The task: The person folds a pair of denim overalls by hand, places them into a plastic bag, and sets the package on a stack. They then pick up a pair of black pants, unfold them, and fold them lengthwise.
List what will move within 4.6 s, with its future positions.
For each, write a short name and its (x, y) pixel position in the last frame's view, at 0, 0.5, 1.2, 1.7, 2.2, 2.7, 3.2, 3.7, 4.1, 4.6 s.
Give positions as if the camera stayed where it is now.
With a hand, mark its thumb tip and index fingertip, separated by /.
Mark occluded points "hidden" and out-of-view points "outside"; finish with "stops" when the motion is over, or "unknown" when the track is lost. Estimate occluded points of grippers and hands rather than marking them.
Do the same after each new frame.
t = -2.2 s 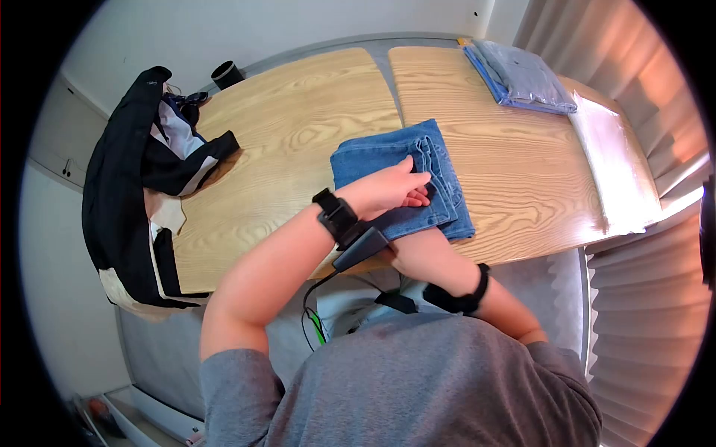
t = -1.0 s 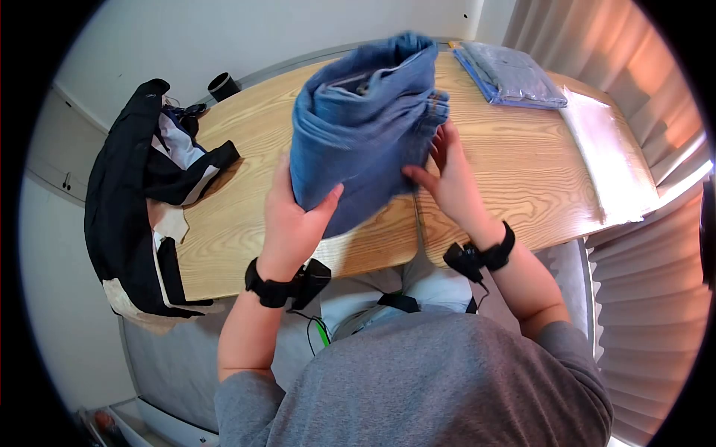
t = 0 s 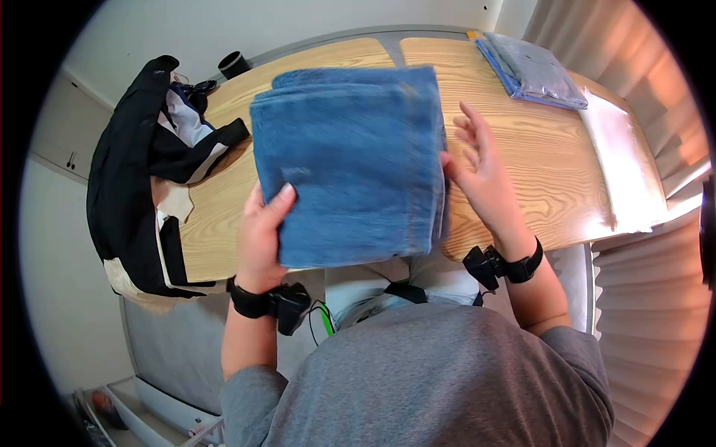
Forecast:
folded blue denim overalls: (349, 168) (351, 205) (319, 210) (320, 214) (323, 206) (366, 198) (367, 196) (378, 216) (380, 217) (375, 210)
left hand: (290, 185)/(295, 165) (360, 254)/(336, 201) (229, 218)/(228, 201) (224, 226)/(220, 209) (236, 234)/(230, 214) (297, 247)/(315, 215) (340, 242)/(354, 223) (357, 270)/(357, 241) (346, 271)/(359, 255) (266, 229)/(273, 222)
right hand: (435, 153)/(465, 104) (407, 217)/(401, 190) (325, 209)/(297, 208) (289, 203)/(266, 194) (317, 196)/(290, 200) (359, 166)/(333, 172) (356, 165)/(335, 175) (304, 214)/(292, 215) (302, 213)/(286, 216) (350, 252)/(334, 214)

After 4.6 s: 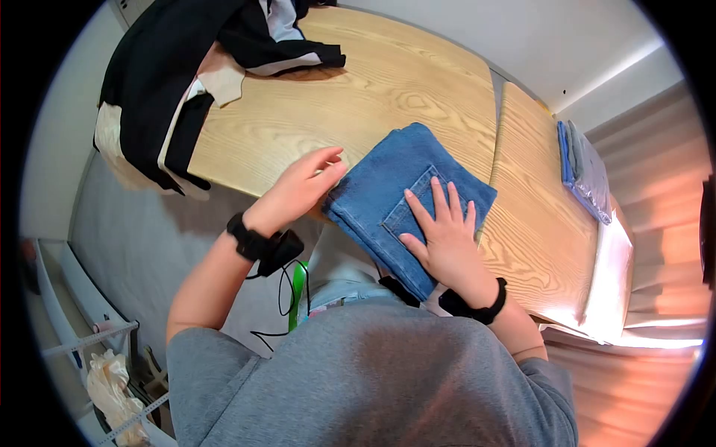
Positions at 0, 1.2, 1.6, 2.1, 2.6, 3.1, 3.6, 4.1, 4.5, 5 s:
folded blue denim overalls: (408, 205) (412, 164) (412, 164) (412, 164) (412, 164) (412, 164) (412, 164) (412, 164) (438, 174) (408, 159)
clear plastic bag: hidden hidden hidden (622, 286) (619, 285) (618, 273) (563, 209) (477, 167) (383, 154) (367, 149)
left hand: (340, 165)/(343, 163) (408, 227)/(429, 190) (388, 231)/(418, 190) unknown
right hand: (403, 234)/(410, 191) (441, 218)/(453, 182) (533, 251)/(539, 227) (602, 282)/(603, 288) (602, 281)/(602, 286) (628, 269)/(624, 271) (540, 187)/(529, 190) (445, 183)/(442, 155) (501, 179)/(491, 183) (463, 149)/(461, 154)

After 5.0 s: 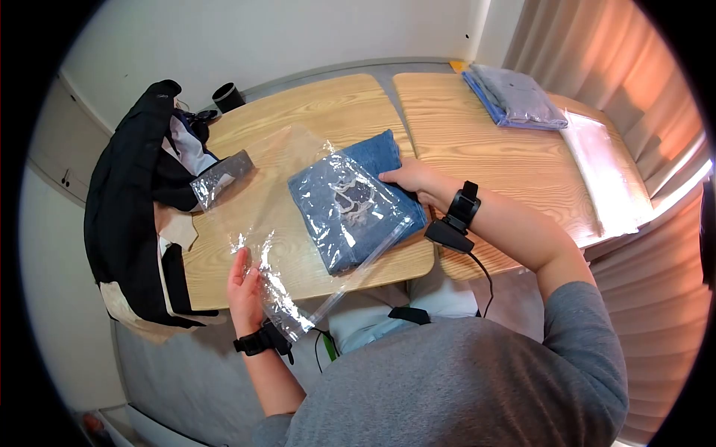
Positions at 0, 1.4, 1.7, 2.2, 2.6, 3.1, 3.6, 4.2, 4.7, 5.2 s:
folded blue denim overalls: (357, 200) (523, 199) (491, 215) (429, 241) (417, 250) (411, 250) (408, 232) (389, 223) (376, 216) (360, 205)
clear plastic bag: (304, 223) (353, 183) (344, 180) (348, 173) (348, 171) (344, 172) (340, 172) (329, 182) (321, 183) (311, 191)
left hand: (254, 267)/(243, 247) (312, 205)/(300, 175) (375, 253)/(369, 224) (333, 237)/(345, 193) (344, 246)/(352, 201) unknown
right hand: (378, 171)/(383, 174) (569, 186)/(558, 172) (539, 188)/(522, 178) (475, 198)/(458, 188) (442, 203)/(429, 205) (431, 201)/(417, 210) (441, 186)/(437, 192) (434, 193)/(424, 199) (458, 221)/(449, 219) (403, 192)/(397, 189)

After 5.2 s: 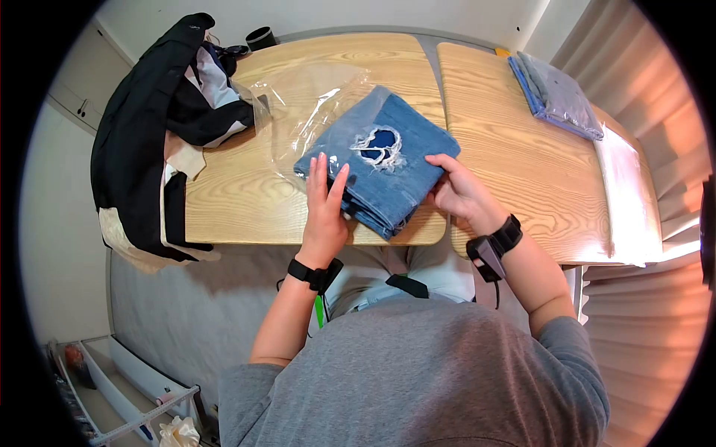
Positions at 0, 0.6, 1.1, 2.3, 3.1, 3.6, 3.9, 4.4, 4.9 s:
folded blue denim overalls: (378, 159) (369, 158) (363, 161) (351, 108) (346, 91) (351, 100) stops
clear plastic bag: (330, 134) (332, 132) (330, 131) (363, 130) (365, 125) (366, 130) (375, 133) (390, 152) (387, 150)
left hand: (334, 201)/(350, 165) (422, 210)/(404, 187) (419, 205)/(412, 192) (411, 235)/(410, 212) (412, 234)/(413, 213) (296, 211)/(297, 219) (317, 171)/(320, 188) (359, 234)/(381, 202) (341, 203)/(348, 191)
right hand: (426, 155)/(420, 151) (411, 147)/(398, 144) (405, 157)/(393, 154) (379, 114)/(368, 113) (366, 102)/(361, 114) (456, 138)/(453, 148) (448, 137)/(450, 148) (463, 201)/(458, 197) (400, 250)/(389, 233)

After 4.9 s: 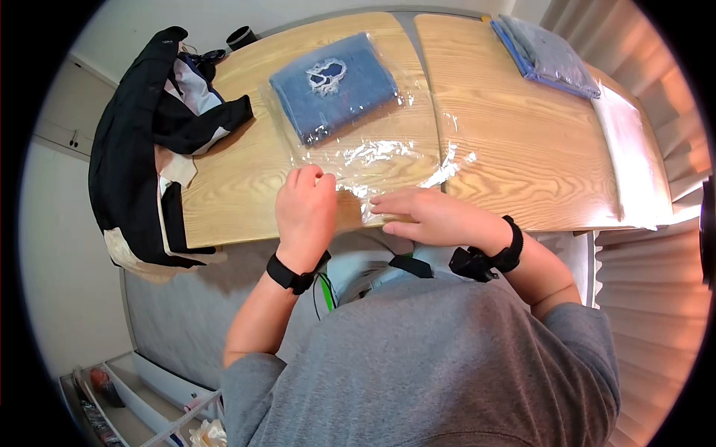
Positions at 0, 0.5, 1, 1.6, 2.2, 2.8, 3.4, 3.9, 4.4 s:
folded blue denim overalls: (333, 87) (329, 88) (335, 97) (346, 150) (365, 146) (389, 149) (403, 128) (350, 106) (328, 84)
clear plastic bag: (364, 129) (352, 119) (352, 127) (363, 167) (378, 147) (384, 147) (378, 114) (353, 117) (339, 126)
left hand: (325, 189)/(331, 176) (350, 186)/(348, 176) (314, 184)/(317, 194) (339, 165)/(333, 187) (348, 65)/(345, 74) (320, 61)/(318, 71) (332, 135)/(315, 162) (346, 210)/(346, 225) (327, 223)/(328, 235)
right hand: (389, 231)/(377, 214) (374, 73)/(390, 64) (368, 68)/(368, 73) (371, 121)/(368, 118) (394, 122)/(391, 113) (431, 138)/(430, 130) (438, 134)/(430, 127) (362, 122)/(351, 121) (334, 103)/(327, 102)

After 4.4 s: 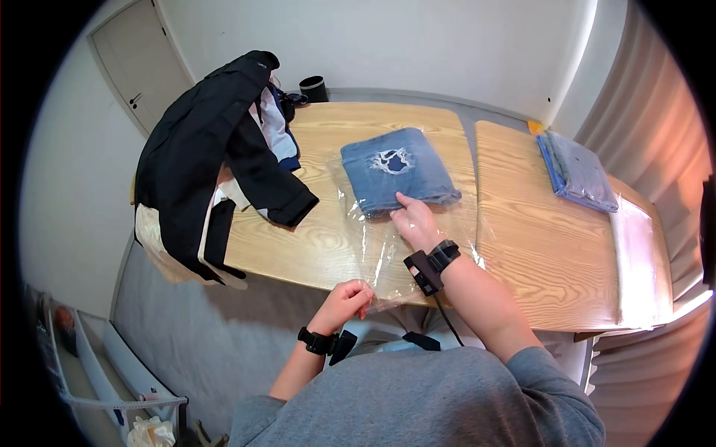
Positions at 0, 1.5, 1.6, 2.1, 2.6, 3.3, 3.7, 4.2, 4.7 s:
folded blue denim overalls: (397, 170) (406, 190) (408, 207) (407, 225) (407, 225) (406, 239) (405, 238) (401, 238) (398, 236)
clear plastic bag: (405, 212) (404, 231) (404, 249) (401, 263) (403, 242) (401, 246) (402, 248) (399, 262) (396, 267)
left hand: (371, 288)/(368, 299) (354, 227)/(345, 232) (351, 243)/(342, 246) (336, 292)/(350, 270) (331, 281)/(340, 277) (308, 263)/(328, 282) (319, 256)/(324, 254) (336, 260)/(337, 256) (332, 260)/(333, 257)
right hand: (398, 188)/(392, 185) (457, 227)/(467, 231) (459, 249)/(468, 250) (473, 285)/(453, 268) (477, 264)/(464, 273) (498, 257)/(477, 271) (454, 240)/(453, 246) (451, 235)/(450, 242) (451, 230)/(453, 235)

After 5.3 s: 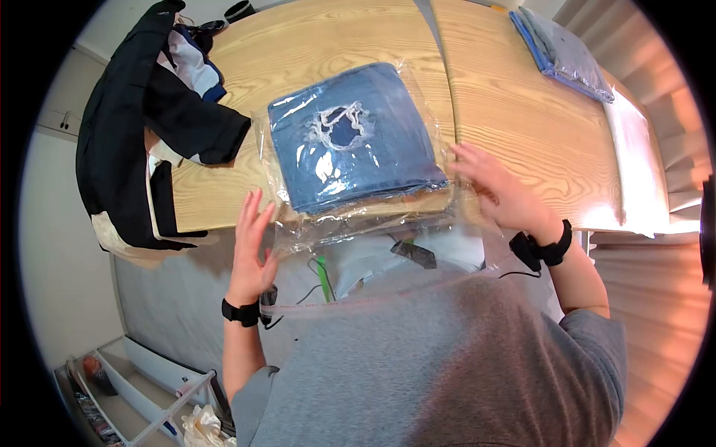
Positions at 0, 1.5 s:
clear plastic bag: (365, 181) (352, 140)
left hand: (273, 244)/(273, 200) (266, 186)/(282, 207)
right hand: (480, 187)/(449, 162) (423, 179)/(425, 157)

